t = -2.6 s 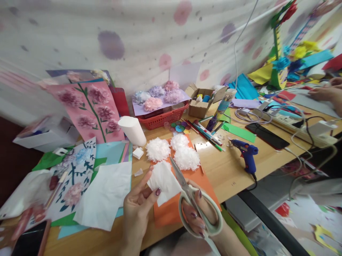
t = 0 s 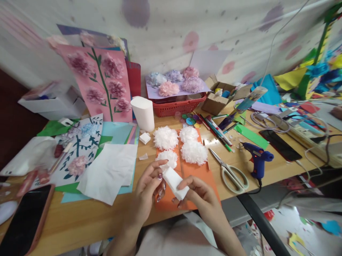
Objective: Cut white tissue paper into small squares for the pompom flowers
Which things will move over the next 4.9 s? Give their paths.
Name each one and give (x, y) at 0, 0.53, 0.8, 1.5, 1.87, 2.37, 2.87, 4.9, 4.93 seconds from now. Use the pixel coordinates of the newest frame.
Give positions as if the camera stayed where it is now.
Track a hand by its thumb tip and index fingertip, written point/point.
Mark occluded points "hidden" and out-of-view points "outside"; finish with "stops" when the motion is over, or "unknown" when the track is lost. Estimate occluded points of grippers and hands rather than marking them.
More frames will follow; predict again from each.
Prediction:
scissors with pale green handles: (228, 170) (228, 170) (228, 170) (228, 170) (228, 170) (228, 170) (228, 170) (194, 193) (194, 192)
folded white tissue: (175, 183) (175, 182) (176, 182) (184, 195) (185, 196) (183, 190) (189, 191) (161, 158) (162, 157)
left hand: (164, 172)/(165, 163) (171, 175)/(165, 161) (172, 175)/(167, 160) (181, 192)/(181, 166) (182, 191)/(180, 164) (186, 192)/(177, 162) unknown
right hand: (182, 187)/(179, 191) (182, 187)/(179, 191) (182, 187)/(179, 191) (188, 179)/(178, 183) (189, 176)/(184, 188) (187, 176)/(183, 190) (191, 187)/(186, 197) (199, 192)/(178, 236) (199, 192)/(178, 236)

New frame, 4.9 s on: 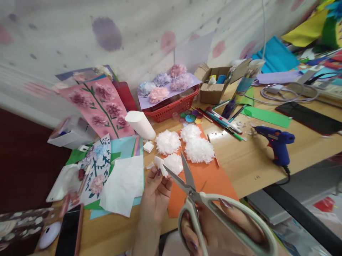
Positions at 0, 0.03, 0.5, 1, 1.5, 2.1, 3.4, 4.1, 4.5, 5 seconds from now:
scissors with pale green handles: (196, 198) (196, 197) (197, 196) (199, 196) (198, 196) (196, 196) (238, 158) stops
folded white tissue: (160, 166) (161, 165) (161, 167) (162, 167) (172, 174) (170, 173) (175, 181) (195, 192) (188, 186) (188, 195)
left hand: (163, 171)/(155, 169) (163, 172)/(155, 169) (163, 173)/(155, 173) (162, 173)/(156, 173) (171, 181)/(164, 184) (168, 178)/(161, 183) (169, 187)/(168, 193) (188, 197)/(180, 183) (183, 178)/(183, 183) (182, 185)/(185, 186)
right hand: (203, 195)/(186, 246) (203, 195)/(186, 246) (196, 187)/(194, 239) (203, 187)/(197, 236) (216, 187)/(203, 235) (204, 195)/(204, 236) (236, 162)/(234, 163) (201, 186)/(201, 195) (194, 184)/(191, 185) (194, 185)/(192, 186)

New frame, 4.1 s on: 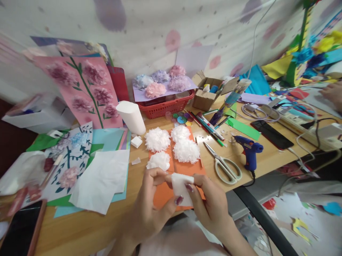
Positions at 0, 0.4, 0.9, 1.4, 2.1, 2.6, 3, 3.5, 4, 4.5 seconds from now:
folded white tissue: (182, 188) (176, 182) (175, 191) (175, 181) (175, 177) (173, 174) (174, 177) (181, 185) (168, 179) (160, 170)
left hand: (175, 193)/(169, 179) (172, 175)/(171, 180) (170, 181)/(173, 182) (165, 174)/(169, 168) (166, 175)/(166, 170) (161, 169)/(167, 166) (170, 178)/(163, 173) (174, 190)/(173, 185) (165, 181)/(166, 181) (159, 175)/(150, 162)
right hand: (188, 183)/(187, 191) (182, 181)/(178, 182) (182, 182)/(180, 183) (184, 182)/(181, 187) (185, 185)/(177, 190) (184, 183)/(170, 183) (188, 186)/(181, 180) (187, 189)/(179, 183) (222, 167)/(218, 162) (226, 168)/(226, 169)

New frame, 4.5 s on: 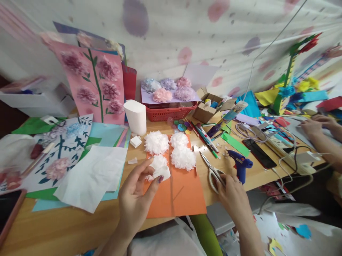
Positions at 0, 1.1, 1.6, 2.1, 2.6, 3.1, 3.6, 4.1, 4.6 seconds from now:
scissors with pale green handles: (212, 171) (204, 187) (202, 186) (192, 192) (180, 198) (179, 197) (179, 197) (175, 200) (186, 192)
folded white tissue: (161, 171) (180, 192) (161, 171) (150, 161) (151, 162) (153, 163) (163, 174) (159, 170) (154, 161)
left hand: (159, 177)/(153, 163) (170, 192)/(174, 200) (157, 169)/(149, 169) (145, 170)/(145, 163) (147, 170)/(146, 162) (150, 168)/(140, 171) (161, 177)/(138, 184) (157, 175)/(135, 182) (151, 164)/(130, 169)
right hand: (218, 180)/(217, 180) (184, 196)/(193, 186) (218, 200)/(186, 200) unknown

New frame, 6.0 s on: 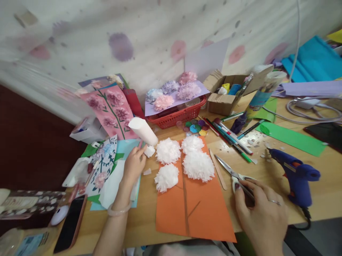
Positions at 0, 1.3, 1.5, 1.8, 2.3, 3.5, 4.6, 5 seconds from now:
white tissue sheet: (113, 186) (119, 214) (139, 229) outside (159, 217) (174, 200) (178, 219) (179, 215)
left hand: (142, 154)/(147, 147) (90, 214)/(95, 191) (93, 239)/(106, 205) (105, 251)/(106, 238) (134, 205)/(138, 189) (156, 192)/(156, 172) (166, 207)/(162, 189) (166, 200)/(157, 198)
right hand: (240, 186)/(240, 184) (166, 235)/(166, 208) (140, 252)/(140, 230) outside (169, 249)/outside (167, 199)/(170, 194) (182, 199)/(181, 200) (182, 192)/(183, 198)

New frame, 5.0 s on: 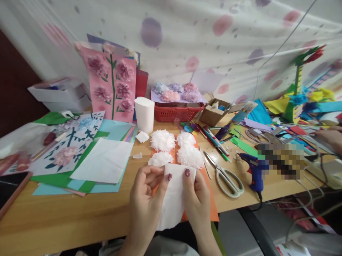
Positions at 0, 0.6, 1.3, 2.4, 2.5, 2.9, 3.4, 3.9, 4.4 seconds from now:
white tissue sheet: (174, 196) (177, 200) (180, 200) (185, 211) (186, 211) (183, 214) (184, 216) (186, 217) (188, 205)
left hand: (172, 174)/(161, 172) (178, 175)/(166, 177) (182, 177)/(171, 175) (187, 180)/(174, 173) (186, 181)/(176, 177) (186, 185)/(177, 183) (188, 184)/(180, 184) (185, 182)/(182, 182) (190, 184)/(186, 184)
right hand: (186, 170)/(180, 180) (189, 178)/(184, 189) (195, 181)/(183, 183) (207, 189)/(188, 190) (210, 189)/(191, 184) (209, 186)/(189, 187) (205, 185)/(187, 188) (209, 191)/(189, 197) (202, 183)/(196, 190)

